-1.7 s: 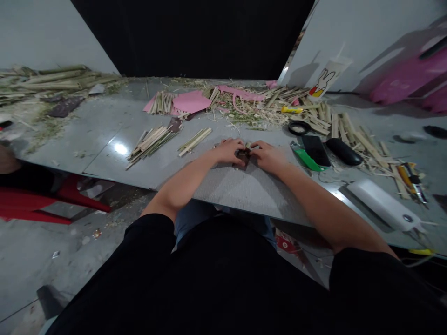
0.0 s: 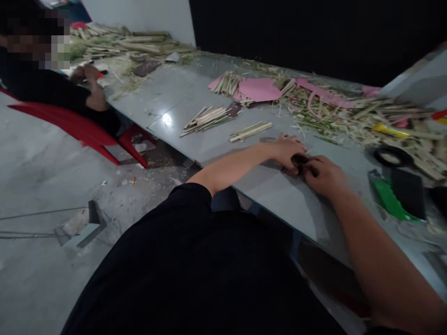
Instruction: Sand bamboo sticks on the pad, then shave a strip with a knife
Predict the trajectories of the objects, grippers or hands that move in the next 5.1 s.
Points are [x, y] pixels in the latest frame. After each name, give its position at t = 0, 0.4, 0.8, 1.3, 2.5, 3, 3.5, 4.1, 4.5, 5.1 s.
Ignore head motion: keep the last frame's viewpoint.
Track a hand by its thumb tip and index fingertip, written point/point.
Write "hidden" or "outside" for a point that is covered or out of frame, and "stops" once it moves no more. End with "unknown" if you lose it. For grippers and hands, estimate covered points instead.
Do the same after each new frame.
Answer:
left hand: [289, 172]/[301, 164] [285, 172]/[298, 164] [284, 177]/[295, 164] [283, 179]/[294, 164] [282, 178]/[293, 168] [280, 173]/[294, 166] [280, 172]/[295, 166] [281, 175]/[296, 166] [277, 175]/[297, 166] [276, 175]/[294, 166]
right hand: [304, 168]/[299, 170] [299, 169]/[301, 177] stops

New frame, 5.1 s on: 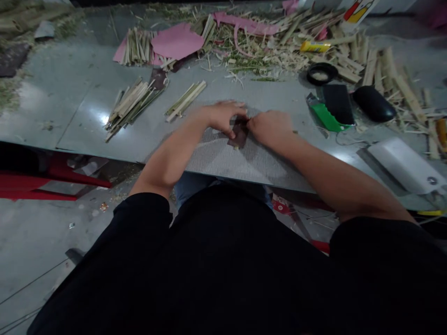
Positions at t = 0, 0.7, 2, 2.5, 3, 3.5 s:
left hand: [231, 138]/[244, 121] [232, 139]/[248, 121] [266, 125]/[255, 125] [269, 125]/[255, 125] [264, 122]/[251, 123] [262, 122]/[251, 123]
right hand: [248, 124]/[252, 130] [245, 121]/[254, 130] [251, 118]/[261, 141] [251, 118]/[254, 141] [257, 121]/[261, 141] [253, 119]/[263, 140]

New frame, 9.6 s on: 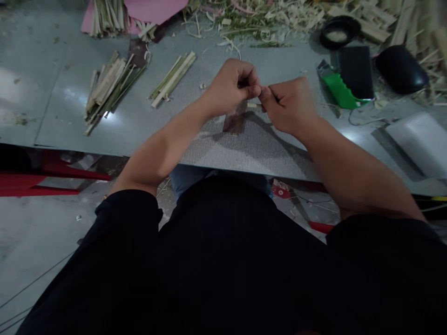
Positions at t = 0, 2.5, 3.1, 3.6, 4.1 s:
short pale bamboo stick: [255, 106] [253, 106] [251, 98] [258, 92] [250, 95]
left hand: [278, 85]/[252, 94] [232, 124]/[236, 104] [242, 92]/[239, 98] [231, 76]/[227, 86] unknown
right hand: [253, 95]/[267, 113] [246, 111]/[244, 114] [244, 101]/[250, 99] [257, 87]/[259, 93] [251, 96]/[257, 98]

